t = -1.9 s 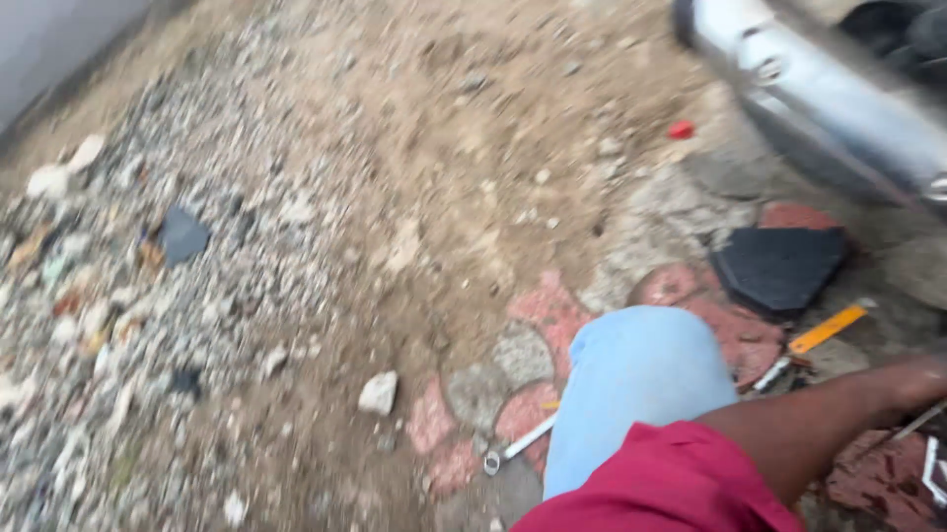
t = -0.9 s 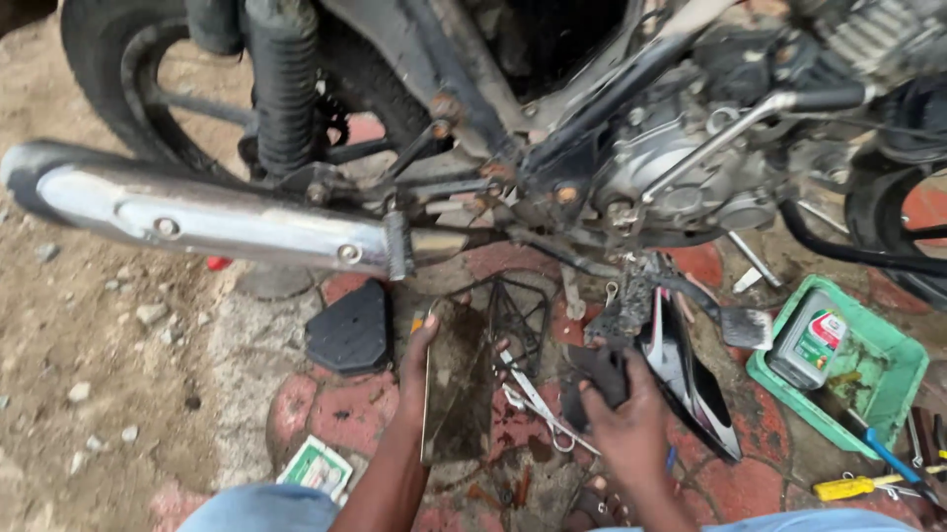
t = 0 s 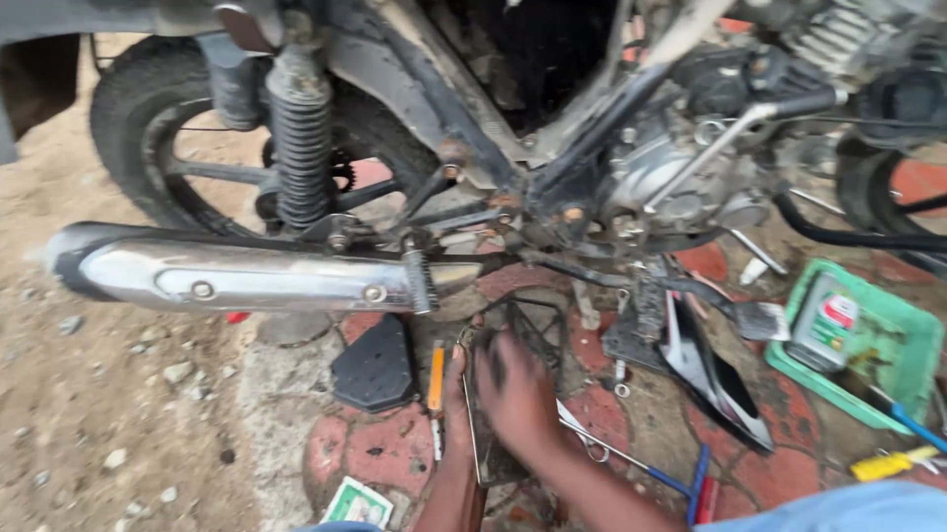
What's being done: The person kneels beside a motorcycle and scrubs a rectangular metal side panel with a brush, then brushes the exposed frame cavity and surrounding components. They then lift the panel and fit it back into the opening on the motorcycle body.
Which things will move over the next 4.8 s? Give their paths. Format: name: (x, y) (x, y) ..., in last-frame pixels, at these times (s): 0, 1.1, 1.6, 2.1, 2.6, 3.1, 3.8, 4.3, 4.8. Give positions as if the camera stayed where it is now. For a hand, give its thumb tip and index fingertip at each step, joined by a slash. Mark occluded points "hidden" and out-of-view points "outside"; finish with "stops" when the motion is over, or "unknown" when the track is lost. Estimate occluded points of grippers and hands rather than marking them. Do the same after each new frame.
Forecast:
rectangular metal mesh panel: (497, 414) (477, 394) (483, 410) (497, 436) (503, 420) (514, 425) (502, 424) stops
dark scrubbing rag: (491, 359) (496, 445) (491, 431) (508, 347) (498, 370) (532, 328) (500, 346) (513, 390) (512, 351)
left hand: (459, 352)/(490, 327) (428, 357)/(444, 311) (445, 362)/(473, 317) (474, 368)/(493, 329) (476, 359)/(492, 318) (492, 367)/(513, 343) (472, 351)/(506, 329) (478, 359)/(502, 325) (472, 356)/(495, 342)
right hand: (482, 354)/(497, 359) (477, 452)/(486, 421) (480, 430)/(495, 432) (499, 349)/(512, 352) (487, 380)/(498, 365) (518, 327)/(527, 329) (491, 342)/(503, 338) (506, 385)/(514, 387) (504, 335)/(514, 345)

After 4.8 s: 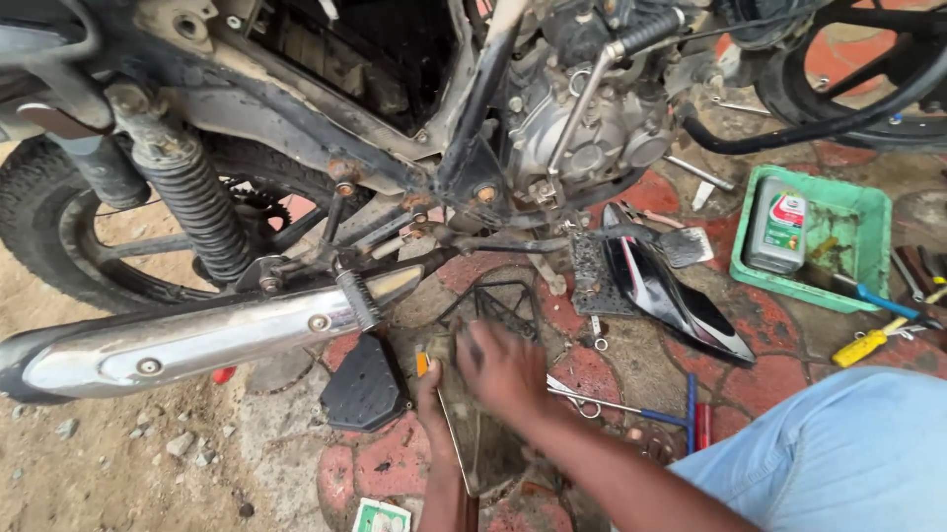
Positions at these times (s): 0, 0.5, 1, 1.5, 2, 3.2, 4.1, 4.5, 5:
rectangular metal mesh panel: (481, 417) (479, 412) (480, 410) (447, 388) (449, 386) (447, 372) (447, 371) (447, 374) (442, 381)
dark scrubbing rag: (473, 352) (463, 320) (465, 325) (475, 407) (456, 413) (469, 417) (466, 425) (471, 413) (499, 392)
left hand: (435, 367)/(459, 345) (426, 356)/(465, 336) (427, 358)/(456, 329) (396, 357)/(410, 318) (406, 365)/(450, 331) (413, 368)/(448, 325) (418, 378)/(448, 327) (413, 376)/(450, 333) (382, 361)/(441, 332)
right hand: (462, 338)/(475, 345) (449, 319)/(463, 316) (455, 324)/(461, 334) (466, 400)/(471, 391) (439, 412)/(452, 403) (456, 393)/(461, 376) (467, 411)/(465, 408) (466, 414)/(466, 404) (493, 402)/(497, 366)

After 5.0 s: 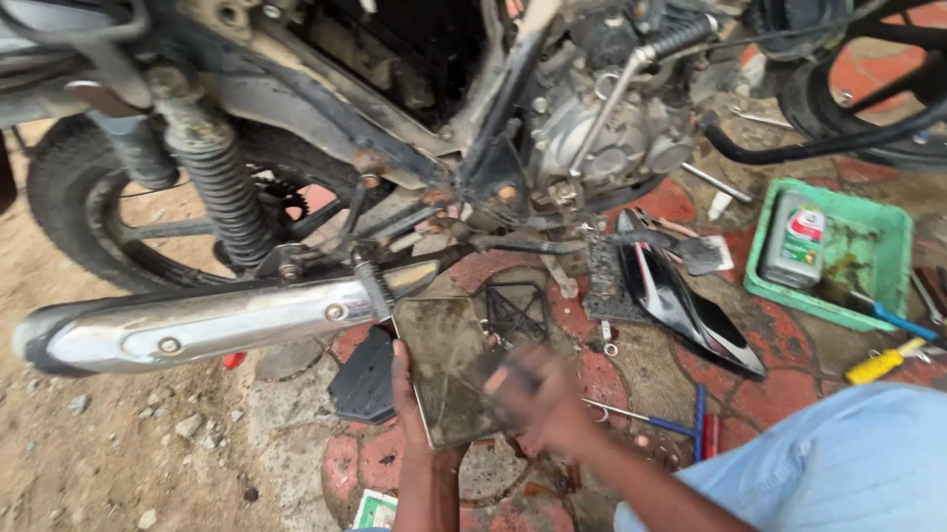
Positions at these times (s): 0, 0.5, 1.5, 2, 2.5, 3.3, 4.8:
rectangular metal mesh panel: (451, 369) (489, 398) (496, 408) (470, 406) (501, 421) (494, 417) (440, 388)
dark scrubbing rag: (506, 384) (500, 394) (569, 412) (477, 416) (469, 284) (464, 320) (498, 415)
left hand: (394, 345)/(452, 322) (457, 360)/(501, 369) (427, 369)/(473, 344) (407, 361)/(441, 313) (454, 363)/(504, 347) (445, 347)/(496, 343) (380, 373)/(430, 324)
right hand: (500, 393)/(505, 358) (501, 415)/(505, 378) (558, 404)/(534, 382) (477, 436)/(478, 395) (458, 286)/(476, 259) (460, 328)/(469, 318) (484, 427)/(486, 384)

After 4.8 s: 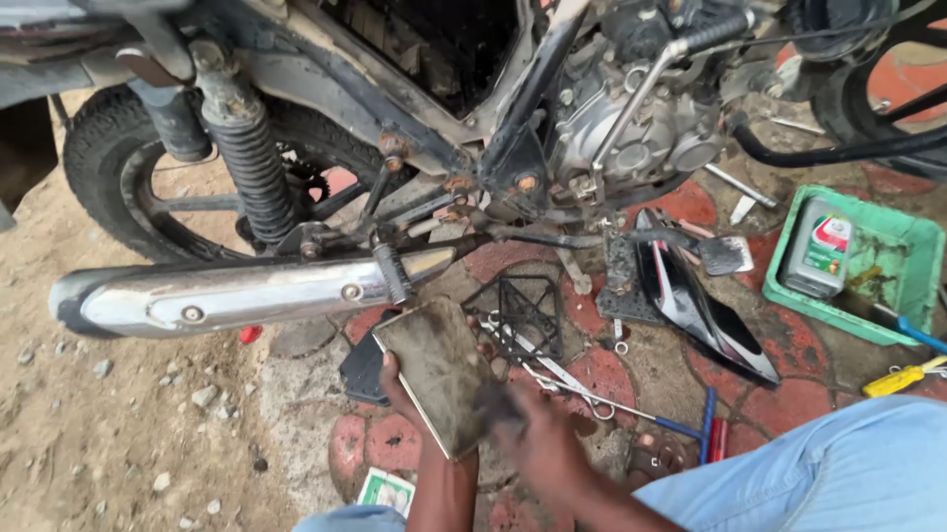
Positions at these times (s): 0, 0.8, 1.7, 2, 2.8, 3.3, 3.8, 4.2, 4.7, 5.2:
rectangular metal mesh panel: (442, 375) (469, 403) (479, 404) (475, 403) (464, 408) (480, 419) (481, 404) (454, 390) (478, 414) (449, 400)
dark scrubbing rag: (499, 405) (470, 366) (461, 351) (465, 337) (483, 336) (458, 325) (459, 327) (514, 371) (482, 354) (458, 460)
left hand: (383, 357)/(436, 311) (410, 352)/(447, 319) (428, 345)/(472, 310) (432, 339)/(469, 313) (408, 344)/(440, 297) (432, 340)/(462, 314) (430, 328)/(453, 290) (390, 337)/(416, 290) (441, 340)/(477, 297) (382, 342)/(412, 295)
right hand: (485, 417)/(489, 373) (466, 407)/(476, 353) (461, 324)/(476, 311) (472, 304)/(490, 308) (469, 347)/(493, 333) (451, 318)/(473, 318) (450, 334)/(467, 337) (508, 365)/(523, 369) (471, 354)/(489, 346) (446, 478)/(445, 442)

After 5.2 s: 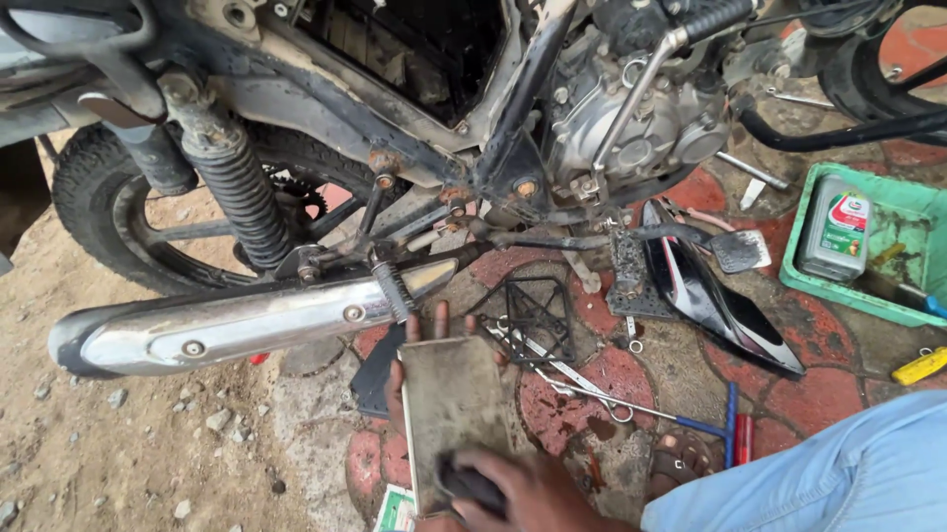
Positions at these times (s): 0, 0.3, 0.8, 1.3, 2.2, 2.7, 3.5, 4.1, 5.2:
rectangular metal mesh panel: (459, 421) (471, 404) (542, 376) (465, 403) (514, 409) (502, 423) (487, 406) (505, 430) (518, 400)
dark scrubbing rag: (472, 482) (576, 418) (617, 420) (601, 381) (541, 297) (481, 373) (464, 409) (489, 368) (569, 415)
left hand: (387, 365)/(416, 315) (422, 341)/(422, 335) (444, 380)/(448, 306) (371, 379)/(427, 303) (439, 336)/(499, 310) (434, 359)/(479, 321) (397, 355)/(458, 303) (419, 358)/(485, 308) (452, 320)/(457, 337)
right hand: (461, 501)/(458, 463) (575, 408)/(557, 412) (596, 387)/(576, 385) (604, 359)/(587, 359) (537, 323)/(543, 303) (468, 375)/(475, 371) (457, 412)/(466, 395) (473, 363)/(477, 339) (546, 435)/(547, 386)

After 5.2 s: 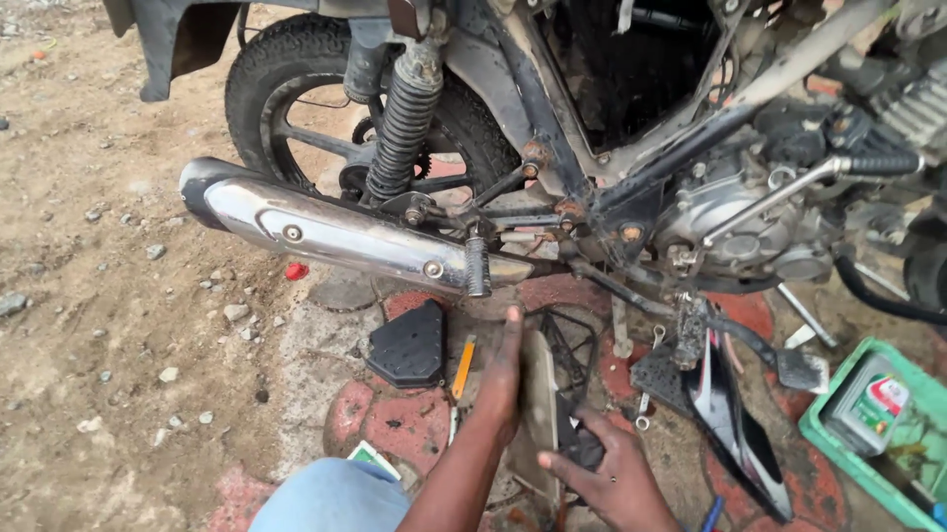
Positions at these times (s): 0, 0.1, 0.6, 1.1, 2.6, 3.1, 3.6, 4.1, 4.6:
rectangular metal mesh panel: (536, 414) (553, 413) (529, 423) (534, 442) (512, 414) (510, 399) (540, 419) (586, 426) (578, 385)
dark scrubbing rag: (579, 446) (613, 448) (604, 439) (526, 359) (494, 472) (504, 454) (679, 481) (713, 448) (713, 448)
left hand: (510, 317)/(493, 338) (506, 320)/(530, 319) (484, 324)/(540, 306) (487, 356)/(553, 346) (468, 333)/(515, 304) (479, 331)/(495, 289) (515, 377)/(522, 309) (581, 409)/(566, 392) (572, 373)/(566, 363)
right hand: (553, 455)/(565, 414) (577, 446)/(588, 421) (638, 405)/(607, 406) (522, 362)/(532, 358) (481, 471)/(487, 459) (493, 458)/(499, 442) (671, 470)/(670, 446) (605, 435)/(596, 415) (617, 440)/(608, 419)

